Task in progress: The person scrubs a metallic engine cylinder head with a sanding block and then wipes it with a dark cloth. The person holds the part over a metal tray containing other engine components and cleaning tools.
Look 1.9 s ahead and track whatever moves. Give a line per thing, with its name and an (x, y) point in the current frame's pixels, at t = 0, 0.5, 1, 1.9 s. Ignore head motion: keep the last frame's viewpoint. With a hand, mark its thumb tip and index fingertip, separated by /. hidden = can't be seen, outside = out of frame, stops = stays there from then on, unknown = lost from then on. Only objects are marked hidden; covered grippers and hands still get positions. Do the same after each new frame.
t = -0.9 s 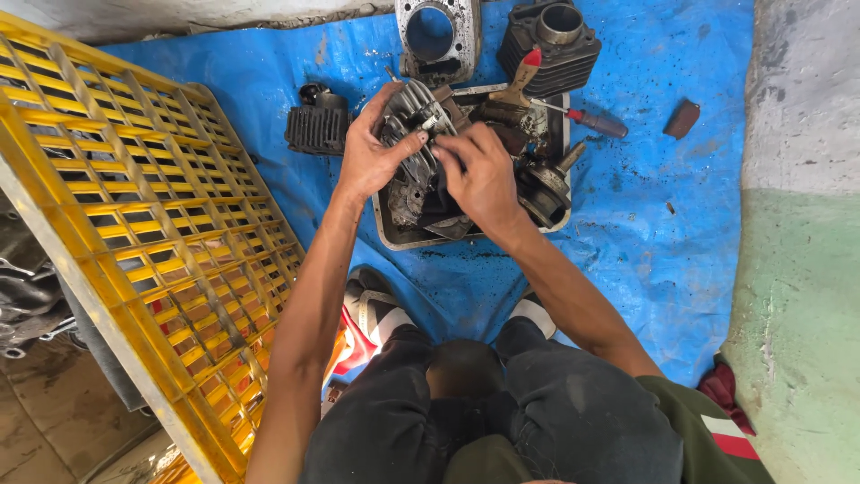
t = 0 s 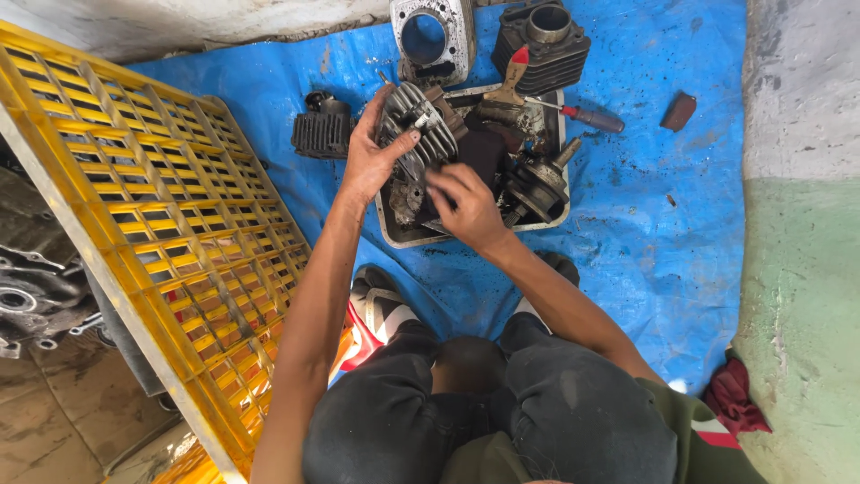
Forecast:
finned metal cylinder head: (418, 130) (430, 134) (430, 138) (428, 148)
dark cloth: (480, 156) (476, 173) (504, 154) (561, 124)
left hand: (418, 136)/(393, 86) (428, 144)/(407, 87) (432, 184)/(407, 91) (421, 136)/(414, 103)
right hand: (431, 188)/(429, 171) (486, 184)/(488, 168) (546, 156)/(540, 137) (482, 148)/(482, 130)

